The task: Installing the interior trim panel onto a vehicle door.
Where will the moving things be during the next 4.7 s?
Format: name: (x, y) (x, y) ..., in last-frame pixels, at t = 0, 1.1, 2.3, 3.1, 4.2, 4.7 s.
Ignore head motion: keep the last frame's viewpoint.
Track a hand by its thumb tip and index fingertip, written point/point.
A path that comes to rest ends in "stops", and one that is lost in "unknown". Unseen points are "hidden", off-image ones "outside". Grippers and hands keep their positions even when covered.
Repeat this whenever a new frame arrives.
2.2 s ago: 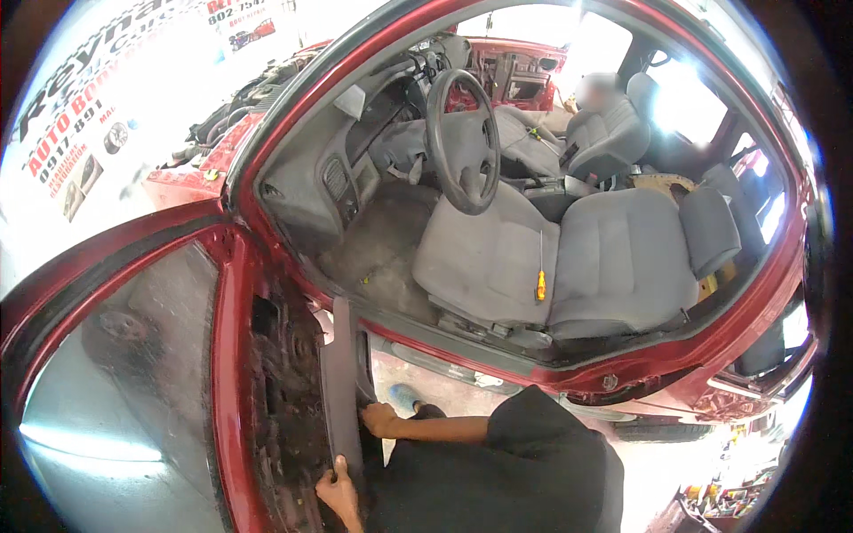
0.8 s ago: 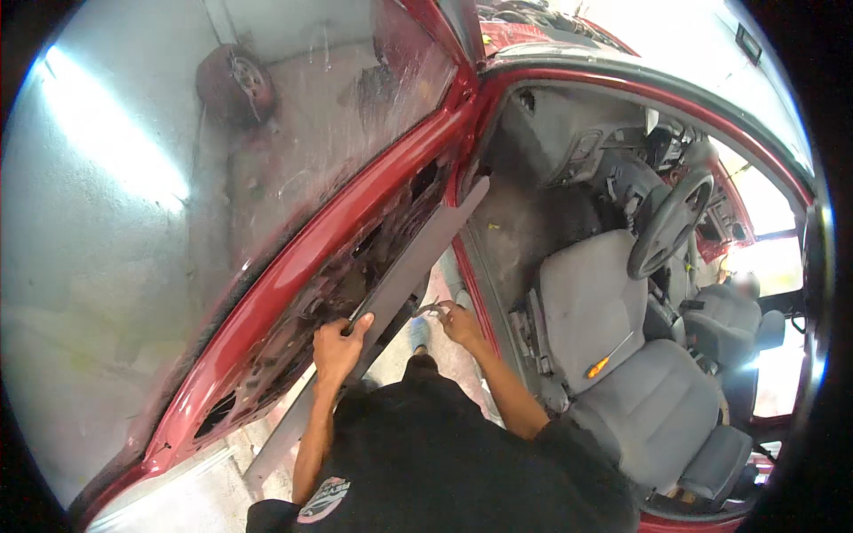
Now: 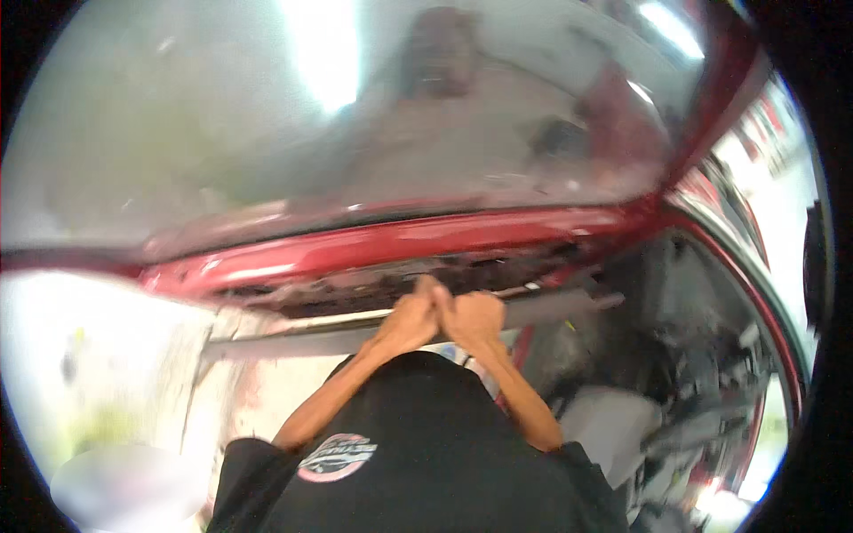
gray door trim panel: (407, 330) (370, 335) (329, 294) (392, 293) (448, 284) (446, 289)
left hand: (440, 304)/(434, 293) (202, 355)/(215, 340) (134, 296)/(158, 287) (133, 276)/(135, 288) (406, 303)/(406, 253) (405, 305)/(405, 254)
right hand: (436, 293)/(460, 315) (486, 269)/(501, 290) (532, 215)/(531, 252) (509, 219)/(516, 254) (545, 275)/(541, 277) (478, 305)/(490, 313)

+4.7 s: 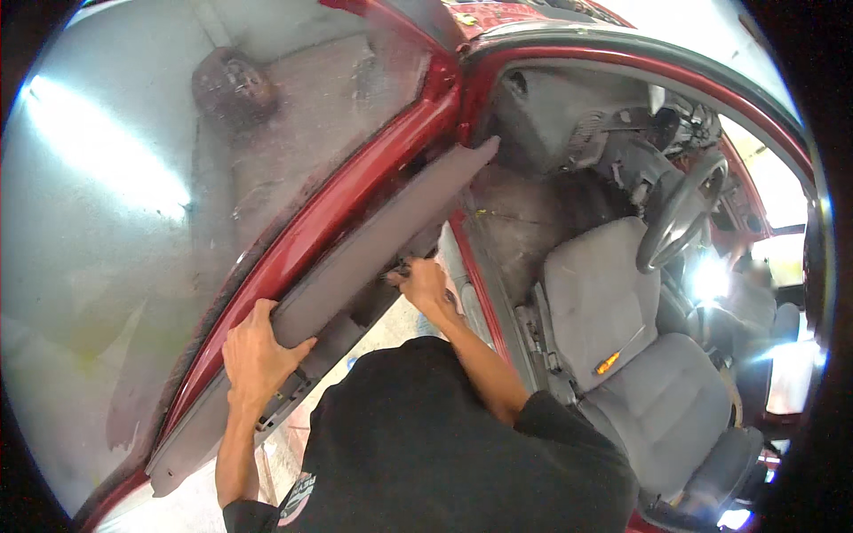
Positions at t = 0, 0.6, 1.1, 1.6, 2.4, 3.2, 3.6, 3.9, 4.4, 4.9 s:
gray door trim panel: (340, 296) (334, 287) (333, 277) (374, 268) (325, 300) (275, 350) (295, 324) (262, 366) (261, 368) (268, 376)
left hand: (307, 345)/(271, 310) (291, 345)/(254, 309) (288, 343)/(251, 303) (280, 351)/(237, 299) (294, 350)/(257, 314) (299, 328)/(250, 293) (182, 473)/(176, 476) (173, 481)/(175, 474) (162, 473)/(167, 481) (174, 477)/(176, 480)
right hand: (387, 278)/(404, 273) (381, 280)/(392, 256) (387, 274)/(388, 259) (282, 296)/(290, 288) (362, 343)/(356, 327) (383, 326)/(386, 307) (389, 314)/(394, 297) (391, 309)/(395, 291) (394, 319)/(398, 297) (400, 311)/(404, 293)

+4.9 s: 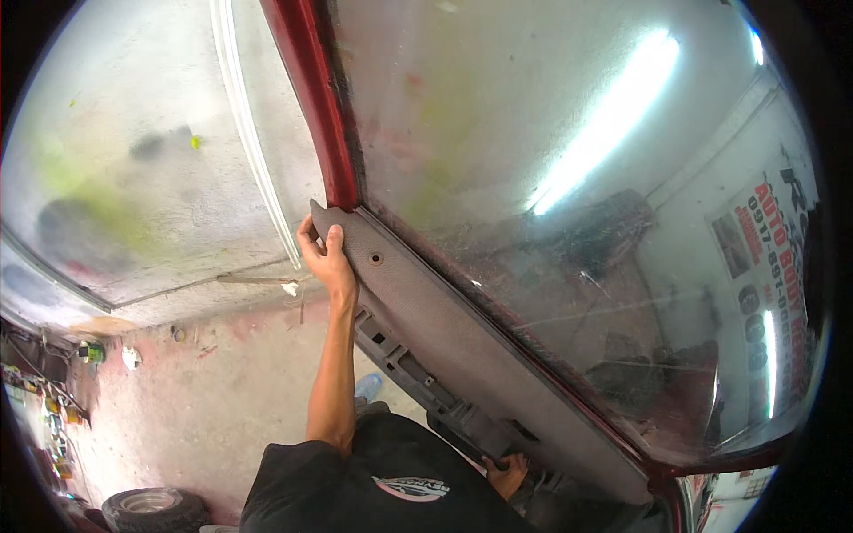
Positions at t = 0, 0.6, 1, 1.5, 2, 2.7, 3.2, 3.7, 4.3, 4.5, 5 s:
gray door trim panel: (460, 373) (454, 374) (454, 375) (457, 382) (467, 369) (463, 365) (470, 359) (462, 357) (463, 359) (462, 358) (454, 367)
left hand: (334, 224)/(317, 214) (344, 218)/(323, 209) (340, 218)/(319, 209) (338, 235)/(316, 221) (347, 218)/(322, 204) (366, 257)/(322, 201) (383, 260)/(331, 186) (367, 248)/(328, 203) (365, 246)/(329, 204) (365, 250)/(323, 199) (356, 224)/(334, 203)

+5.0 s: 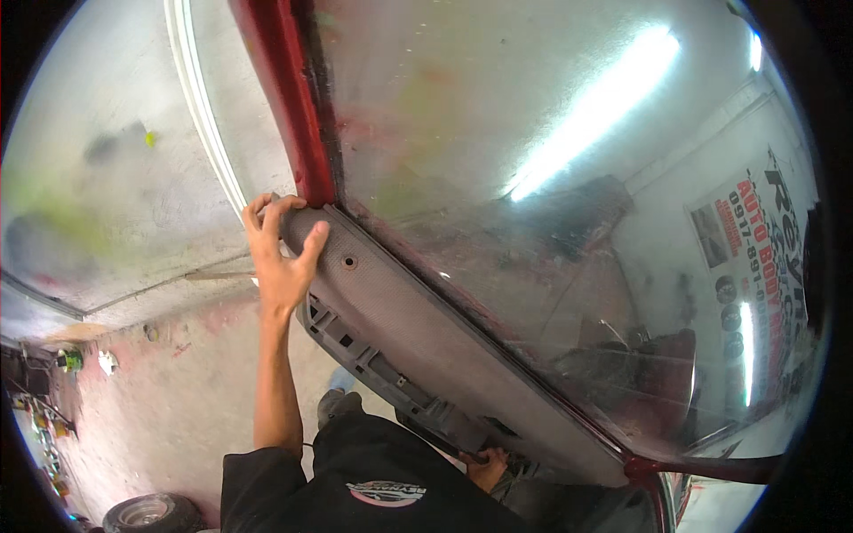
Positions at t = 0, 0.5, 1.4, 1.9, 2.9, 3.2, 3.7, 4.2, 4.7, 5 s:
gray door trim panel: (435, 370) (425, 384) (445, 383) (456, 377) (458, 367) (459, 365) (459, 370) (456, 376) (456, 378) (448, 378)
left hand: (327, 229)/(302, 204) (287, 224)/(276, 221) (351, 237)/(338, 216) (345, 229)/(345, 209) (362, 207)/(292, 177) (370, 205)/(295, 176) (368, 213)/(297, 181) (349, 225)/(301, 194) (357, 238)/(360, 226) (365, 240)/(358, 218)
right hand: (461, 459)/(481, 461) (458, 462)/(473, 462) (463, 469)/(479, 472) (472, 467)/(496, 460) (476, 465)/(496, 465) (474, 462)/(496, 462) (477, 464)/(498, 465) (478, 467)/(498, 466) (469, 472)/(494, 465) (467, 473)/(487, 472)

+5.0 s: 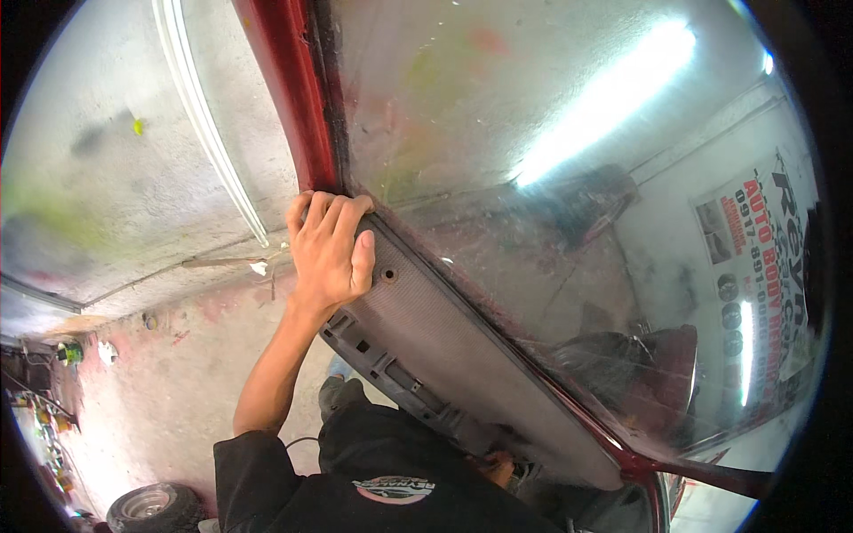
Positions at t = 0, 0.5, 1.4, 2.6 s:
left hand: (375, 234)/(366, 209) (374, 276)/(375, 220) (355, 286)/(358, 221) (398, 259)/(335, 246)
right hand: (469, 463)/(489, 462) (487, 462)/(502, 464) (483, 458)/(500, 462) (460, 457)/(479, 460)

